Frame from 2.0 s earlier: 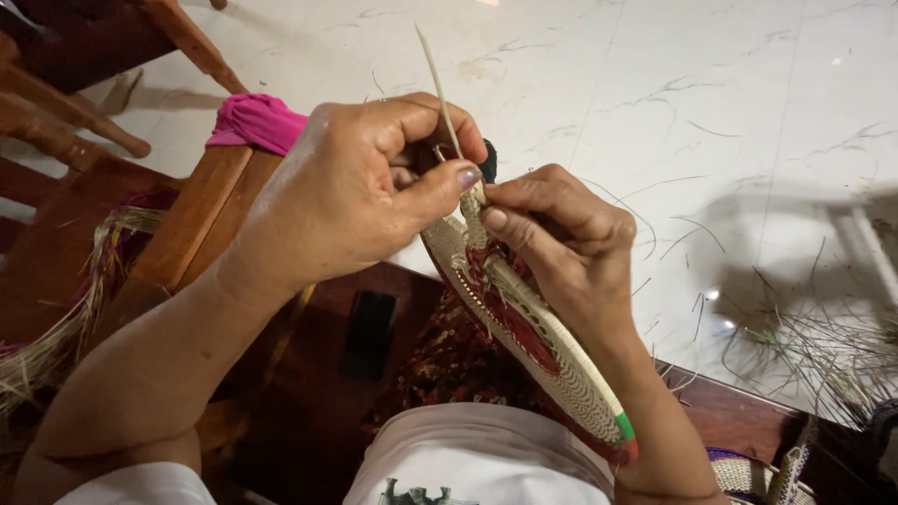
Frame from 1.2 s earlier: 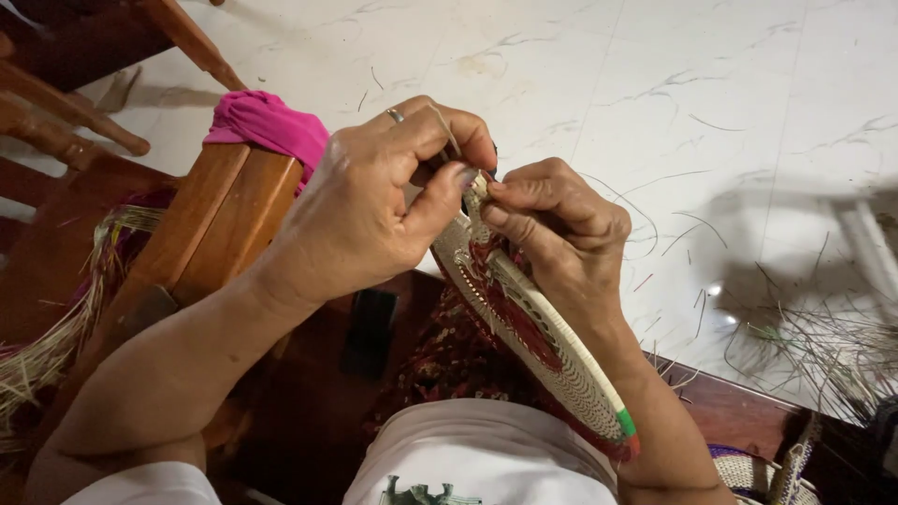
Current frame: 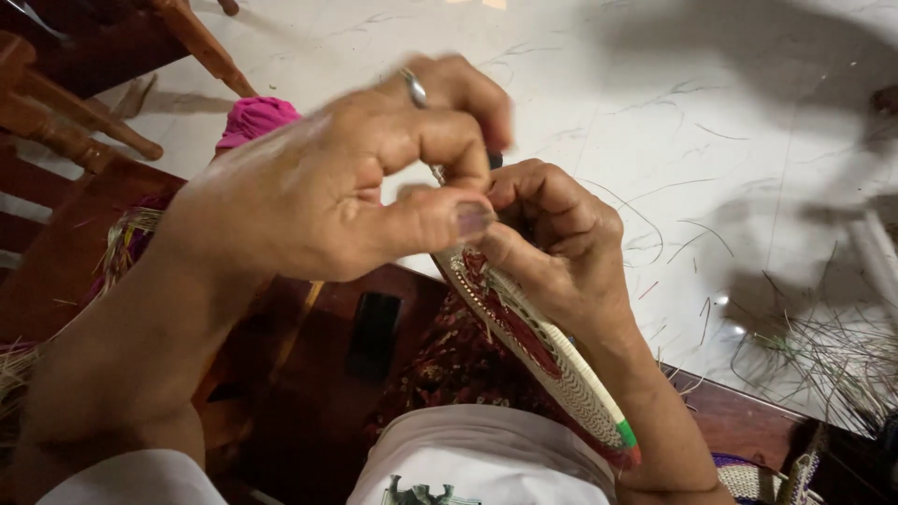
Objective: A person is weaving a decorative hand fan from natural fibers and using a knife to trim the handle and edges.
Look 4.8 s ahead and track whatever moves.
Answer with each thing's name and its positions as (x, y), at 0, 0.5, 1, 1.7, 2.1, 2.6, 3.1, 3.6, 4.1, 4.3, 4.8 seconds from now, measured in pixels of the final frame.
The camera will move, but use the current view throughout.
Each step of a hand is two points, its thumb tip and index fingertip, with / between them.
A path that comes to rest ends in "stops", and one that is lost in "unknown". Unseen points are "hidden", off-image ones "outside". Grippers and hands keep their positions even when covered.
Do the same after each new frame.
left hand: (477, 219)/(461, 216) (444, 170)/(422, 179) (444, 170)/(425, 177) (464, 183)/(429, 173) (446, 166)/(416, 170) (438, 163)/(404, 170) (436, 164)/(407, 171) (442, 162)/(411, 173) (446, 168)/(406, 166) (444, 166)/(403, 170) (449, 169)/(414, 169)
right hand: (473, 230)/(487, 210) (463, 231)/(488, 209) (460, 231)/(488, 214) (456, 228)/(481, 209) (457, 222)/(480, 199) stops

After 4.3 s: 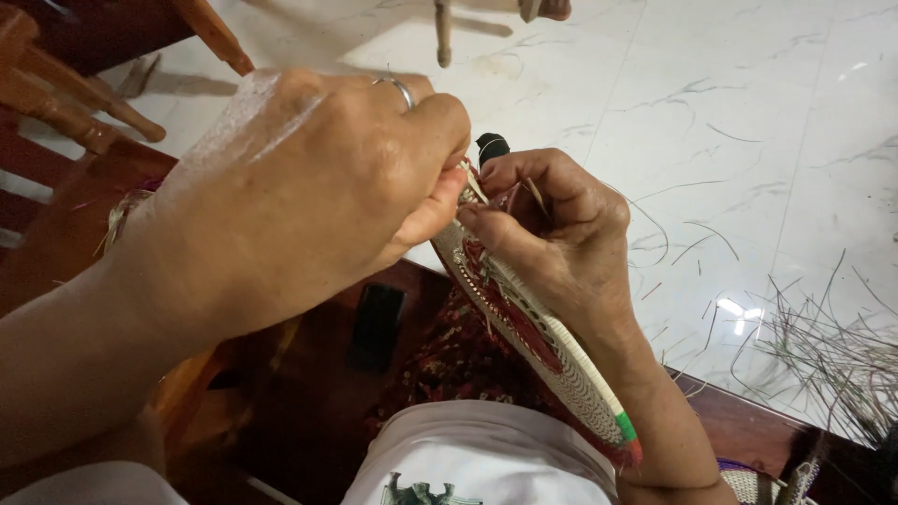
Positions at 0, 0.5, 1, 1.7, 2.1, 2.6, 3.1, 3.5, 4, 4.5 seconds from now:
left hand: (457, 156)/(414, 159) (462, 159)/(425, 159) (471, 163)/(432, 160) (420, 147)/(432, 142) (467, 176)/(456, 160) (450, 155)/(445, 147) (437, 152)/(439, 150) (455, 144)/(444, 144) (470, 167)/(470, 150) (456, 89)/(485, 62)
right hand: (463, 212)/(483, 188) (466, 214)/(486, 190) (467, 211)/(490, 190) (467, 209)/(486, 186) (474, 208)/(496, 187) (469, 205)/(491, 182) (468, 207)/(490, 183) (476, 202)/(498, 180) (488, 199)/(508, 172) (484, 199)/(505, 190)

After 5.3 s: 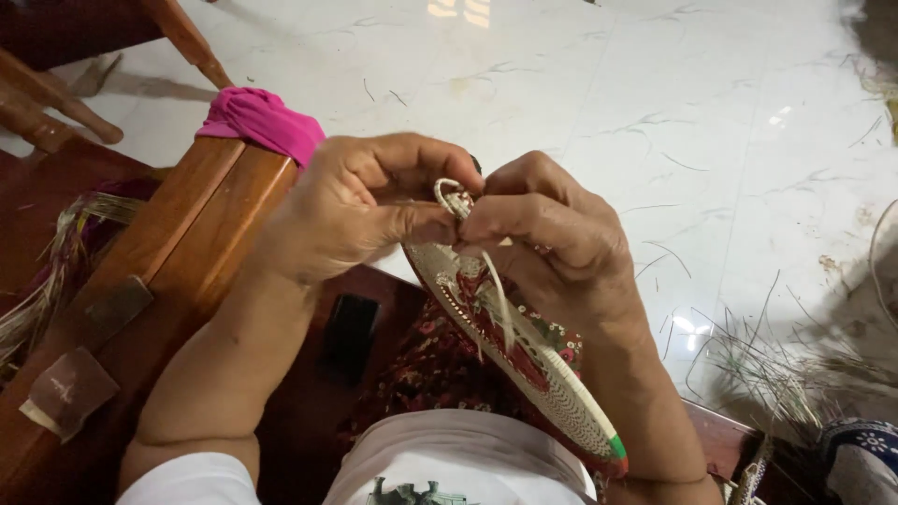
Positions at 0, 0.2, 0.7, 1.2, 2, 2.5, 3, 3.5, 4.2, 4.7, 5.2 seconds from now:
red and cream woven hand fan: (512, 339) (504, 333) (440, 289) (537, 297) (468, 313) (462, 313) (460, 311) (456, 313) (457, 312) (447, 343) (452, 281)
black-handled folding knife: hidden hidden hidden (677, 428) (617, 401) (659, 342) (610, 302) (594, 301) (588, 306) (570, 296) (477, 281)
left hand: (449, 224)/(478, 175) (453, 205)/(471, 178) (386, 125)/(413, 112) (629, 340)/(649, 318) (555, 335)/(553, 311) (547, 333)/(543, 311) (537, 323)/(533, 319) (542, 332)/(536, 326) (555, 363)/(555, 349) (492, 320)/(510, 296) (439, 295)/(442, 299)
right hand: (473, 233)/(469, 223) (490, 229)/(462, 238) (548, 244)/(531, 226) (733, 455)/(719, 442) (592, 460)/(603, 441) (664, 415)/(637, 405) (602, 351)/(575, 313) (587, 341)/(559, 318) (573, 335)/(553, 319) (567, 310)/(541, 291) (505, 286)/(478, 262)

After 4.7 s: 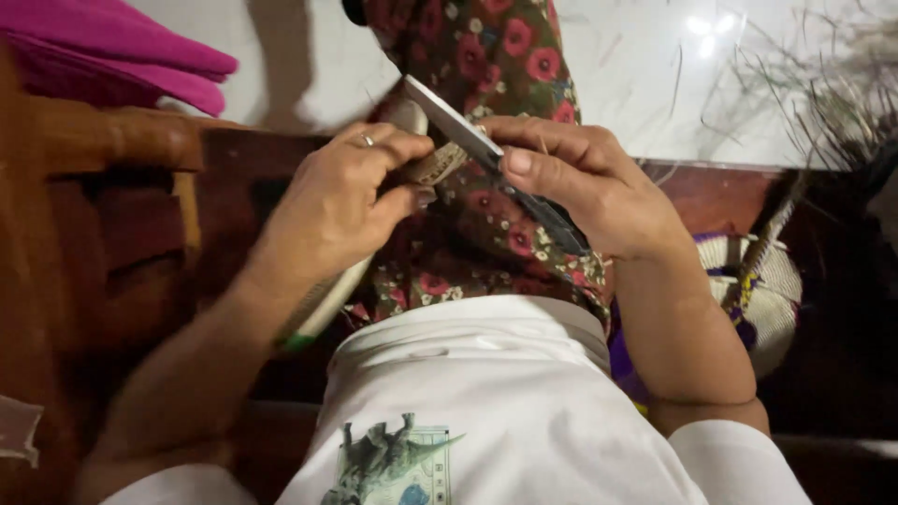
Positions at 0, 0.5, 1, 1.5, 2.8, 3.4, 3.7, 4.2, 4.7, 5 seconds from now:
red and cream woven hand fan: (351, 267) (303, 187) (128, 182) (147, 163) (152, 159) (189, 148) (316, 102) (179, 108) (166, 106) (165, 107)
black-handled folding knife: (497, 163) (346, 169) (316, 89) (285, 42) (325, 59) (394, 82) (404, 82) (419, 82) (411, 66) (405, 87)
left hand: (414, 194)/(430, 147) (308, 203)/(323, 198) (338, 136)/(317, 95) (349, 106)/(332, 87) (348, 96)/(334, 89) (373, 86)/(365, 107) (510, 203)/(524, 206) (385, 145)/(376, 123) (368, 87)/(347, 73) (359, 78)/(336, 85)
right hand: (508, 166)/(466, 135) (368, 193)/(319, 147) (390, 90)/(360, 90) (412, 81)/(379, 69) (404, 83)/(375, 69) (398, 89)/(378, 57) (418, 58)/(386, 24) (413, 67)/(394, 39) (434, 60)/(390, 61) (424, 88)/(389, 56)

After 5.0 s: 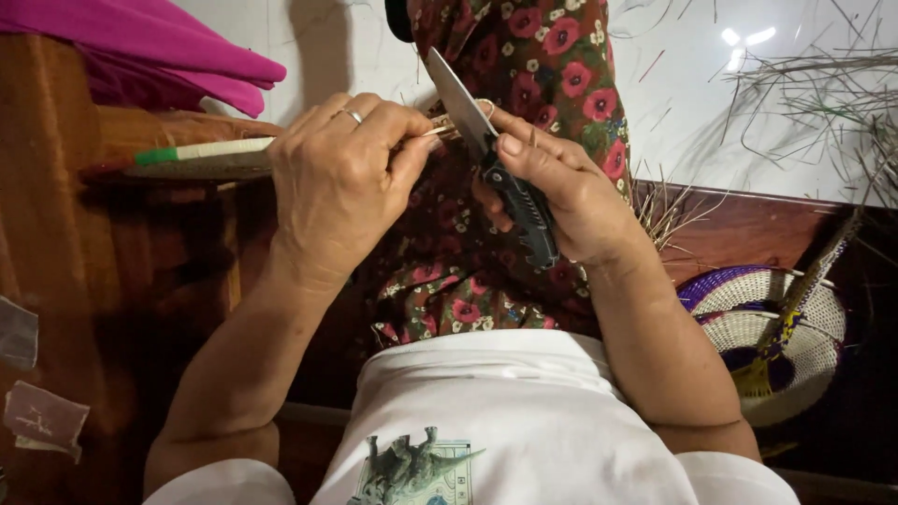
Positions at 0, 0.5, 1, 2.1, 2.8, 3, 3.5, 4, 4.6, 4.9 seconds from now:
red and cream woven hand fan: (250, 157) (244, 163) (245, 160) (290, 38) (436, 58) (450, 45) (525, 2) (520, 11) (510, 15) (504, 15)
black-handled folding knife: (495, 160) (485, 164) (470, 155) (623, 148) (680, 142) (684, 139) (702, 150) (712, 153) (704, 155) (698, 156)
left hand: (432, 127)/(413, 137) (426, 131)/(406, 145) (429, 134)/(419, 148) (491, 91)/(519, 63) (632, 126)/(642, 87) (646, 104)/(643, 88) (688, 57)/(668, 74) (699, 63)/(675, 80) (681, 83)/(664, 97) (690, 88)/(671, 106)
right hand: (502, 147)/(462, 105) (488, 150)/(447, 114) (470, 144)/(441, 109) (638, 118)/(598, 105) (707, 119)/(661, 133) (709, 115)/(676, 154) (727, 126)/(678, 146) (736, 129)/(690, 151) (724, 128)/(680, 149) (716, 133)/(673, 145)

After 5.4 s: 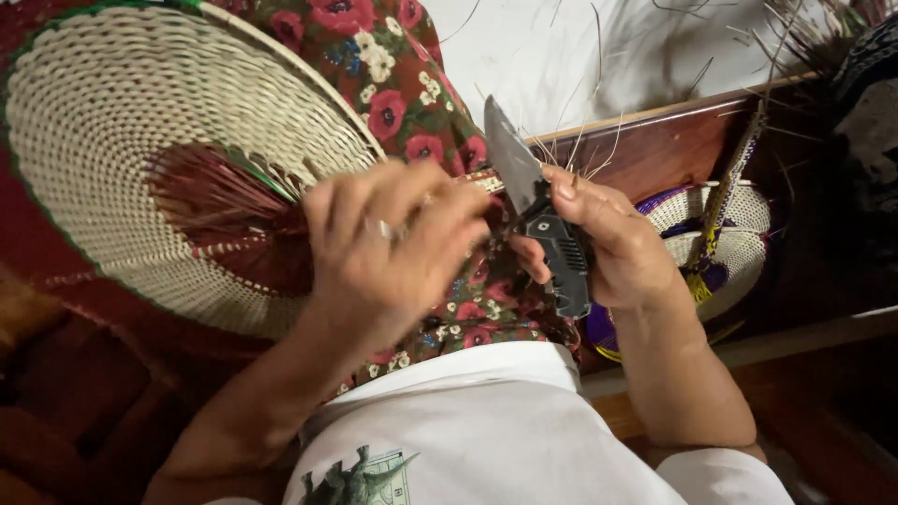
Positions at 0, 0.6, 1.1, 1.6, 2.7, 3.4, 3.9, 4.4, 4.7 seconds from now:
red and cream woven hand fan: (196, 189) (219, 183) (225, 185) (227, 186) (226, 188) (200, 185) (210, 188) (231, 182) (239, 182)
black-handled folding knife: (539, 209) (542, 218) (540, 231) (546, 228) (527, 230) (531, 236) (539, 234) (538, 242) (531, 245)
left hand: (504, 222)/(474, 207) (488, 213)/(467, 207) (491, 230)/(465, 212) (490, 198)/(500, 216) (489, 225)/(479, 228) (467, 204)/(453, 191) (507, 239)/(476, 216) (482, 222)/(484, 219) (482, 225)/(483, 219)
right hand: (553, 190)/(505, 195) (562, 209)/(517, 222) (564, 227)/(499, 191) (567, 219)/(510, 220) (542, 237)/(502, 170) (554, 240)/(513, 174) (564, 236)/(513, 195) (565, 243)/(519, 183) (554, 248)/(511, 186)

